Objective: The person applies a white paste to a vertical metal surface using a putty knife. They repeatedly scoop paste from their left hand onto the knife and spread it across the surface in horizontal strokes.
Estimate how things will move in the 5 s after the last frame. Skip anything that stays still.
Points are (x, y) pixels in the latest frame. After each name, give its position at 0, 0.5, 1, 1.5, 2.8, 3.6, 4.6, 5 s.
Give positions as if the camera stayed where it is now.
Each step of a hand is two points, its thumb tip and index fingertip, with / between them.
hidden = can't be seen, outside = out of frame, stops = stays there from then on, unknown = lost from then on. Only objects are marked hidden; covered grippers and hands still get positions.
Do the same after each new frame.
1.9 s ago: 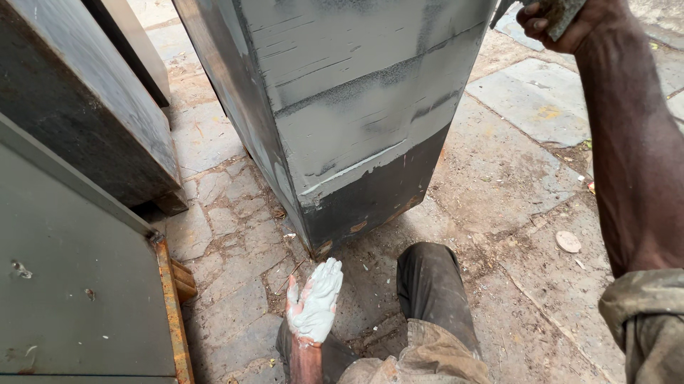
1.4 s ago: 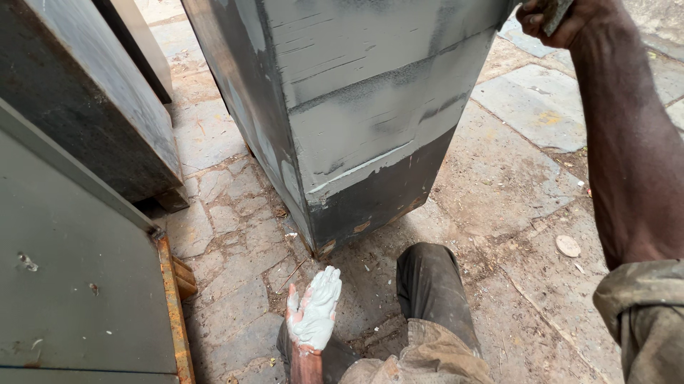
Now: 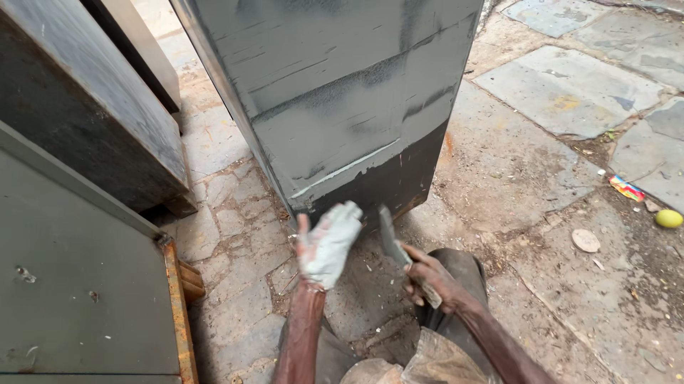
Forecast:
wide paste-covered putty knife: (403, 257) (377, 292) (383, 303) (437, 208) (373, 202) (291, 254) (359, 285) (365, 314)
left hand: (298, 218)/(343, 205) (315, 226)/(373, 222) (309, 217)/(356, 216) (316, 258)/(342, 252) (284, 345)/(308, 327) (220, 367)/(243, 342) (281, 261)/(334, 245) (290, 268)/(341, 255)
right hand: (406, 268)/(398, 245) (405, 285)/(375, 295) (411, 292)/(386, 307) (446, 213)/(428, 210) (362, 215)/(383, 202) (262, 267)/(302, 247) (368, 296)/(362, 273) (397, 300)/(364, 317)

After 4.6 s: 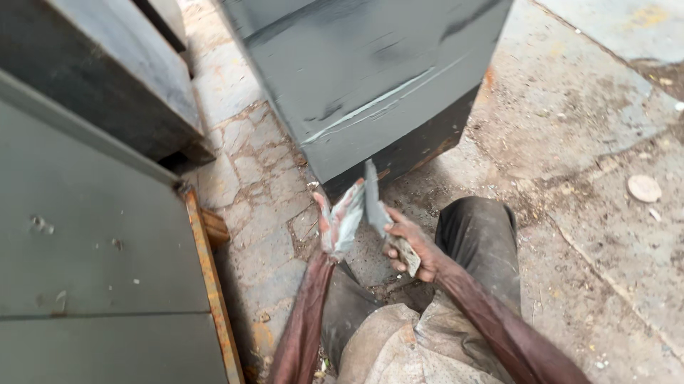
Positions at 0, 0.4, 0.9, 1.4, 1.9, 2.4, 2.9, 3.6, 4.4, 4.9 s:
wide paste-covered putty knife: (383, 222) (388, 251) (430, 231) (476, 125) (469, 120) (418, 156) (336, 204) (331, 249) (418, 225) (510, 84)
left hand: (303, 193)/(359, 179) (312, 200)/(366, 190) (336, 186)/(379, 187) (324, 249)/(345, 242) (319, 263)/(342, 254) (303, 279)/(325, 266) (263, 318)/(286, 297) (298, 232)/(320, 228) (284, 212)/(347, 210) (308, 241)/(342, 226)
right hand: (391, 233)/(386, 210) (423, 239)/(387, 253) (466, 233)/(424, 242) (473, 140)/(481, 121) (463, 124)/(482, 109) (405, 163)/(428, 152) (331, 197)/(359, 191) (343, 283)/(334, 243) (439, 237)/(413, 229) (511, 94)/(518, 73)

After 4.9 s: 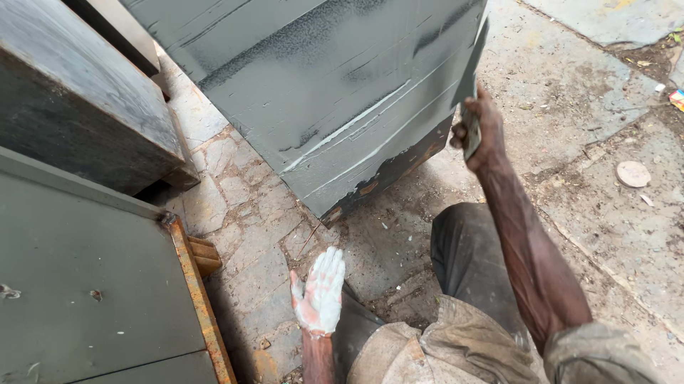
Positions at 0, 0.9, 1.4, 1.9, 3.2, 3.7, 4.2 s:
wide paste-covered putty knife: (469, 94) (463, 87) (385, 154) (325, 249) (364, 304) (388, 273) (474, 89)
left hand: (290, 272)/(323, 251) (289, 290)/(317, 269) (274, 290)/(296, 268) (247, 256)/(281, 231) (267, 257)/(336, 238) (288, 240)/(336, 230) (294, 292)/(323, 273)
right hand: (471, 105)/(475, 82) (470, 87)/(460, 90) (383, 173)/(387, 149) (355, 262)/(325, 254) (402, 285)/(367, 308) (424, 265)/(390, 284) (483, 85)/(470, 89)

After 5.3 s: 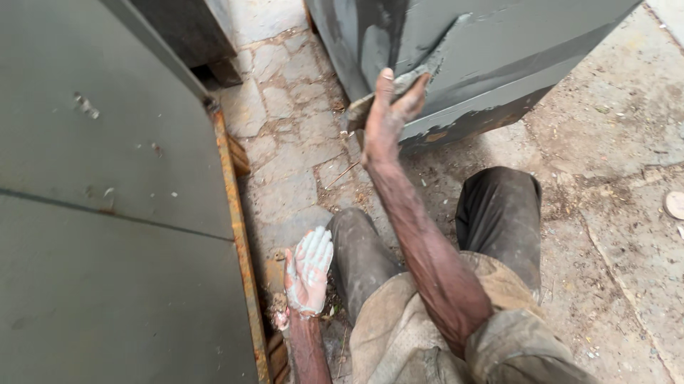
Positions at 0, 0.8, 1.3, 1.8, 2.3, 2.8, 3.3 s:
wide paste-covered putty knife: (404, 81) (365, 206) (550, 83) (606, 25) (523, 55) (376, 151) (378, 206)
left hand: (285, 250)/(310, 231) (314, 160)/(358, 141) (310, 167)/(341, 149) (305, 208)/(327, 194) (302, 215)/(324, 200) (295, 194)/(311, 172) (318, 180)/(358, 151)
right hand: (390, 75)/(429, 77) (379, 244)/(368, 195) (556, 92)/(536, 89) (611, 22)/(625, 6) (521, 70)/(525, 56) (394, 168)/(374, 142) (403, 249)/(386, 205)

